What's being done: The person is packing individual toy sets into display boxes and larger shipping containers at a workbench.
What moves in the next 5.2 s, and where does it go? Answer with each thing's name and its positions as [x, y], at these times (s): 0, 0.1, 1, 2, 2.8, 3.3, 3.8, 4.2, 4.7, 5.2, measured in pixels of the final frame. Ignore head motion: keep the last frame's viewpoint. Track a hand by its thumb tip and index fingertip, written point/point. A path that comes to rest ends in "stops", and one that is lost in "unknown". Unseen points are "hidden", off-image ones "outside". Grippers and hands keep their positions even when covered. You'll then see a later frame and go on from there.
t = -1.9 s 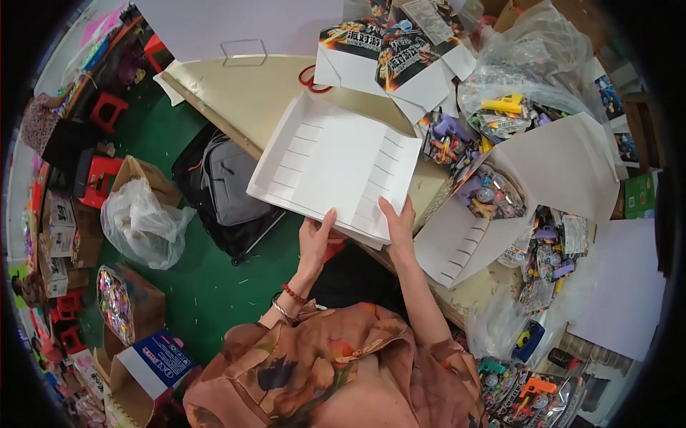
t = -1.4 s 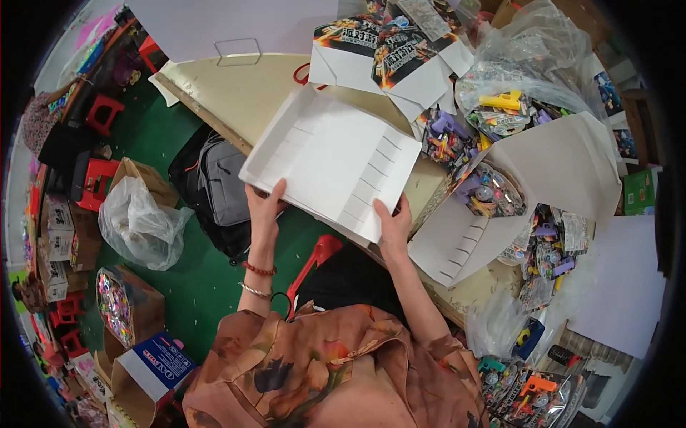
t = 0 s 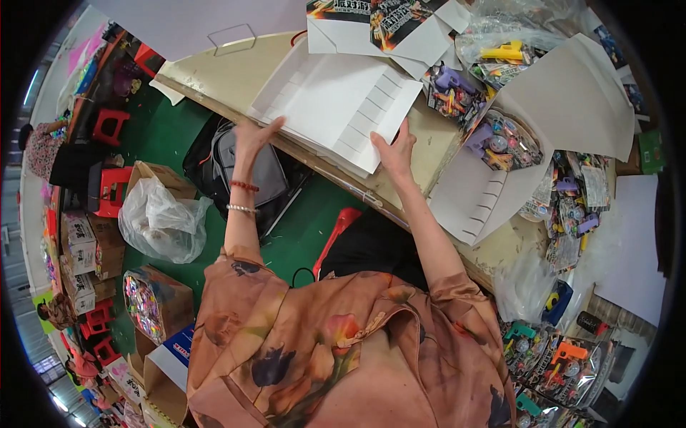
purple toy gun pack with green plane: hidden hidden hidden [598, 193] [598, 197] [618, 234] [599, 252] [546, 269] [548, 266] [526, 270]
purple toy gun pack with yellow plane: hidden hidden hidden [575, 222] [575, 222] [576, 222] [566, 273] [541, 278] [541, 274] [540, 270]
left hand: [280, 123]/[253, 110] [257, 101]/[218, 109] [263, 119]/[247, 100] [490, 195]/[502, 186] [547, 261]/[543, 254] [562, 227]/[561, 231] [533, 241]/[556, 243] [523, 245]/[538, 238] [504, 306]/[522, 299] [509, 246]/[528, 228]
right hand: [372, 139]/[400, 115] [381, 139]/[410, 116] [369, 150]/[398, 137] [554, 243]/[558, 240] [592, 206]/[601, 224] [607, 251]/[609, 253] [585, 283]/[588, 283] [553, 292]/[554, 285] [534, 293]/[539, 287] [518, 296]/[542, 287]

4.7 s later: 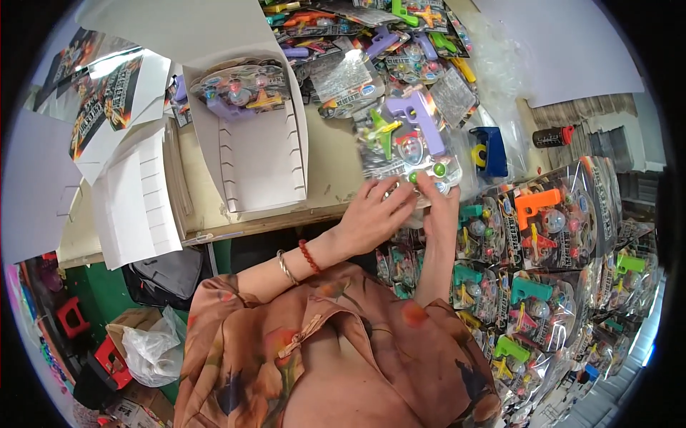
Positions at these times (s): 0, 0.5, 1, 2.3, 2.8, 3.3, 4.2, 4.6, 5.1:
open white display box: [253, 135] [253, 135] [253, 135] [253, 135] [253, 135] [228, 139] [235, 141] stops
purple toy gun pack with green plane: [407, 141] [397, 160] [339, 146] [247, 112] [248, 111] [226, 119] [224, 112] stops
purple toy gun pack with yellow plane: [402, 158] [406, 151] [350, 124] hidden hidden hidden hidden hidden hidden
green toy gun pack: [347, 83] [347, 83] [347, 83] hidden hidden hidden [344, 84] [327, 138] [353, 143]
purple toy gun pack with red balls: [412, 60] [412, 60] [412, 60] [412, 60] [412, 60] [412, 60] [424, 75] [390, 92] [332, 162]
left hand: [397, 219]/[410, 197] [361, 154]/[360, 121] [288, 145]/[281, 123] [257, 124]/[254, 118] [266, 130]/[262, 122] [235, 141]/[224, 135] [336, 113]/[336, 112] [317, 183]/[310, 173] [364, 191]/[341, 146]
right hand: [426, 177]/[431, 163] [421, 187]/[444, 155] [425, 146]/[452, 119] [295, 88]/[264, 78] [286, 100]/[261, 83] [298, 100]/[286, 72] [453, 110]/[448, 84] [465, 187]/[470, 176] [385, 198]/[382, 175]

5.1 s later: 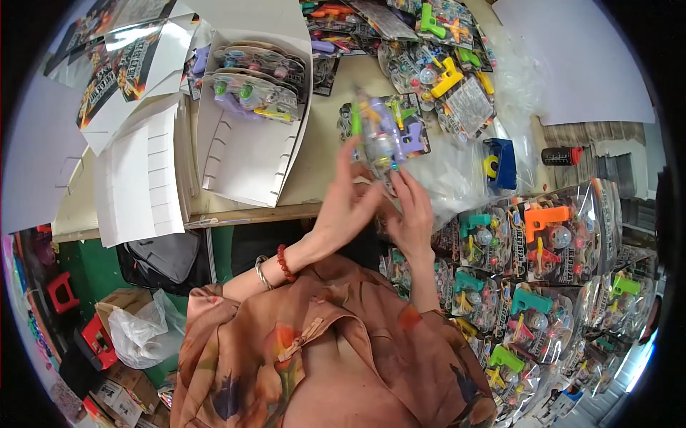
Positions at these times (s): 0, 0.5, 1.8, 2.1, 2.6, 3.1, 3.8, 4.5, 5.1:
open white display box: [253, 123] [253, 123] [253, 123] [259, 125] [266, 125] [271, 121] stops
green toy gun pack: [377, 139] [382, 172] [270, 109] [275, 102] [272, 107] [275, 104] [275, 104] [282, 102] [272, 110]
left hand: [382, 188]/[363, 141] [337, 178]/[326, 136] [289, 131]/[278, 115] [287, 129]/[276, 113] [300, 130]/[291, 116] [288, 125]/[280, 112] [288, 121]/[288, 110] [255, 125]/[258, 114] [247, 133]/[256, 121]
right hand: [399, 198]/[399, 175] [421, 196]/[424, 183] [328, 114]/[306, 100] [329, 93]/[311, 78] [318, 95]/[300, 83] [317, 95]/[299, 83] [315, 94]/[298, 68] [328, 91]/[304, 73] [310, 98]/[286, 87]

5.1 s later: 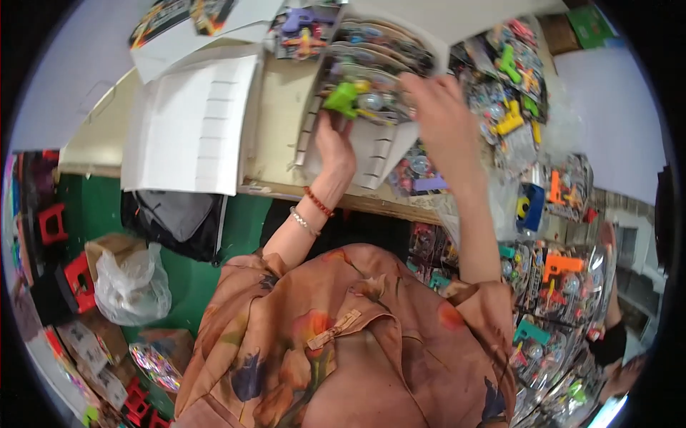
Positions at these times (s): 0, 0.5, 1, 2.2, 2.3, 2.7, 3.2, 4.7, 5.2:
purple toy gun pack with red balls: [420, 171] [420, 171] [428, 158] [476, 187] [475, 179] [467, 166] [464, 178] [376, 117] [341, 125]
toy gun pack with grey printed back: [517, 150] [517, 150] [516, 142] hidden hidden [486, 157] [477, 169] hidden hidden
left hand: [321, 110]/[330, 100] [390, 178]/[385, 142] [439, 175]/[434, 117] [473, 167]/[473, 142] [465, 155]/[459, 130] [448, 155]/[430, 126] [432, 165]/[435, 143] [338, 127]/[333, 116] [315, 128]/[321, 117]
right hand: [422, 105]/[408, 86] [450, 128]/[471, 108] [478, 154]/[509, 139] [479, 215]/[464, 199] [489, 220]/[467, 205] [484, 208]/[500, 196] [476, 205]/[487, 201] [439, 134]/[429, 110] [384, 131]/[384, 110]

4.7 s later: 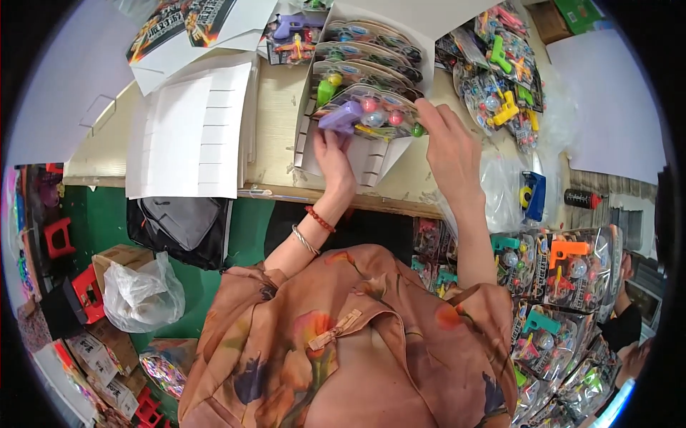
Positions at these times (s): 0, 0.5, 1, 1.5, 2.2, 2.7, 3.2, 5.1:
purple toy gun pack with red balls: [370, 116] [342, 126] [351, 126] [353, 113] stops
yellow toy gun pack: [491, 103] [491, 103] [491, 103] [491, 103] [518, 122] [538, 143] [460, 174] [381, 138]
green toy gun pack with grey printed back: hidden hidden hidden hidden [472, 85] [460, 160] [419, 157] [386, 110]
left hand: [334, 128]/[329, 117] [312, 131]/[317, 119] [363, 189]/[369, 166] [374, 190]/[396, 166] [456, 93]/[436, 83] [441, 186]/[467, 177] [429, 228]/[448, 215] [351, 148]/[335, 128]
right hand: [431, 126]/[418, 103] [376, 127]/[373, 106] [355, 121]/[360, 93] [484, 168]/[496, 161] [517, 152]/[512, 144] [530, 179]/[530, 165] [470, 207]/[471, 197] [453, 152]/[442, 129]

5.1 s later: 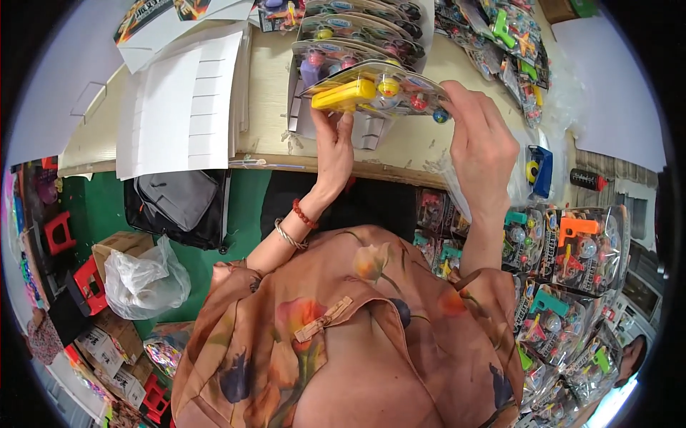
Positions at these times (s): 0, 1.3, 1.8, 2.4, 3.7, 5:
yellow toy gun pack: [381, 94] [336, 94] [353, 95] stops
orange toy gun pack: hidden hidden outside [428, 3] [482, 106] [409, 137]
left hand: [349, 111]/[332, 92] [364, 148]/[338, 117] [448, 116]/[448, 104] [445, 22]/[446, 23] [429, 121]/[426, 117] [357, 145]/[351, 124]
right hand: [459, 110]/[448, 84] [355, 102]/[346, 76] [481, 70]/[499, 49] [551, 100]/[552, 95] [489, 153]/[498, 138] [496, 154]/[495, 139]

